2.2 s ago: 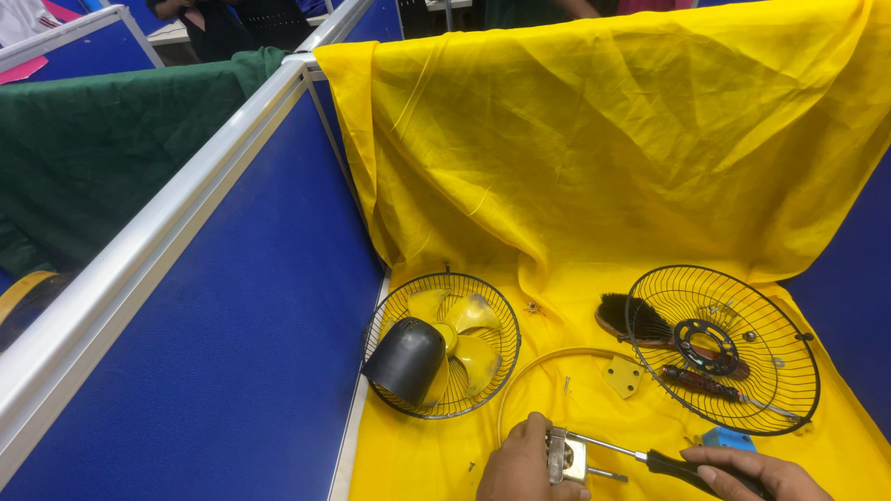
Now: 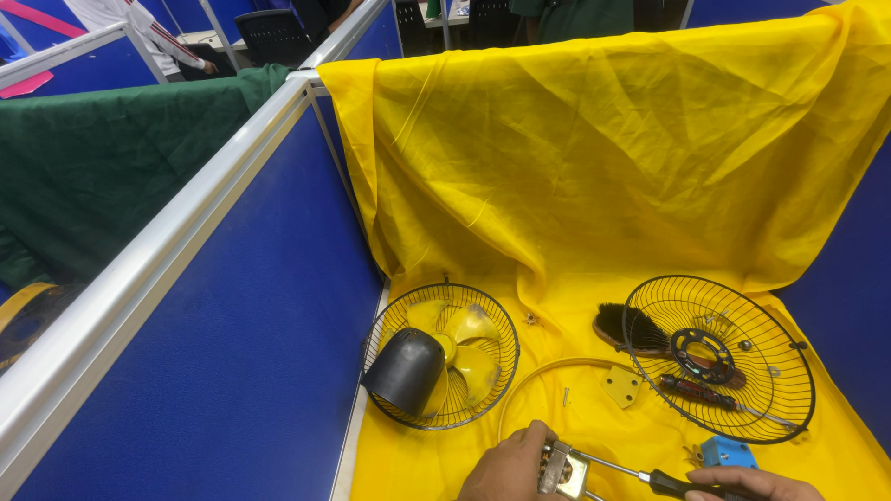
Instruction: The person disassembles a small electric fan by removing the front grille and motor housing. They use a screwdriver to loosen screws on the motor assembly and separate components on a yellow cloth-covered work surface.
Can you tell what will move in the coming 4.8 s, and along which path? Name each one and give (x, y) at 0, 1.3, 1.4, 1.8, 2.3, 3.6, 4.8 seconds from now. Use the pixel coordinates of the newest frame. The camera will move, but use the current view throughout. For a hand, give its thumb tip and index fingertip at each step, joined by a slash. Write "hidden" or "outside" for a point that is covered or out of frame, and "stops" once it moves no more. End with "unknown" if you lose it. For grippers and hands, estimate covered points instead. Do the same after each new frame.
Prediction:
right hand: (697, 491)/(701, 476) (696, 488)/(705, 466) (697, 482)/(706, 468) (707, 468)/(704, 475) (721, 455)/(701, 467) (689, 475)/(696, 461) (699, 480)/(704, 463)

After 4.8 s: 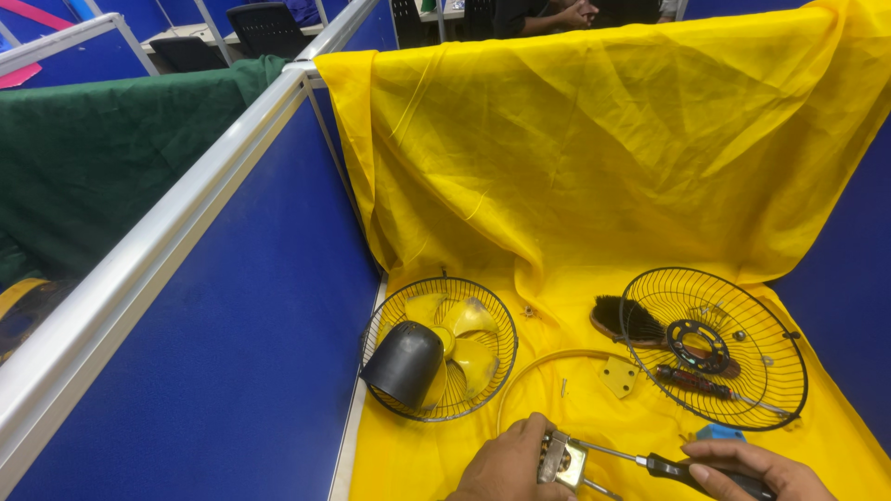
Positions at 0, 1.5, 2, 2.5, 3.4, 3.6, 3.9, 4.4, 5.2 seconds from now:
black-handled screwdriver: (663, 466) (662, 465) (659, 461) (712, 440) (683, 473) (683, 471) (695, 476) (679, 487) (671, 487)
right hand: (694, 468)/(699, 451) (695, 476)/(687, 450) (695, 451)/(681, 430) (759, 446)/(749, 431) (745, 474)/(731, 470) (750, 472)/(731, 471) (763, 477)/(740, 476) (754, 484)/(729, 490) (742, 484)/(717, 489)

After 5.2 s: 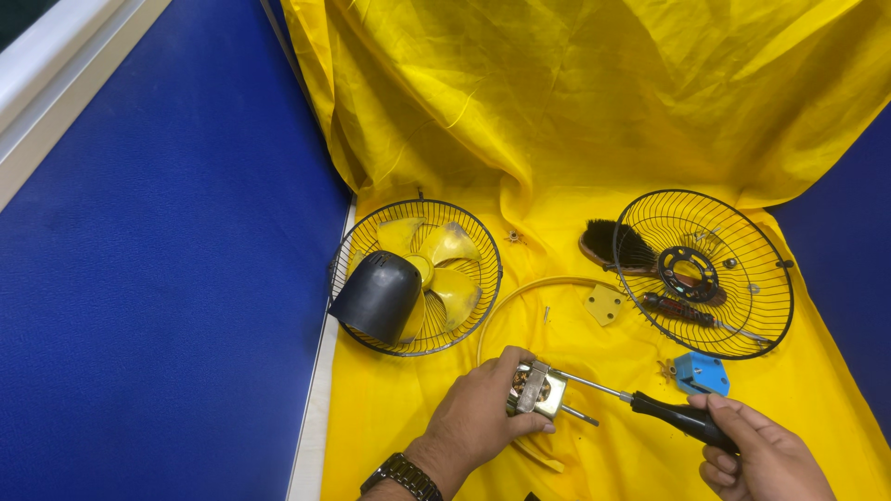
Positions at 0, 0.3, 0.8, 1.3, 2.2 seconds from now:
right hand: (721, 404)/(694, 407) (717, 407)/(694, 396) (698, 421)/(682, 414) (709, 396)/(685, 398) (690, 406)/(678, 392)

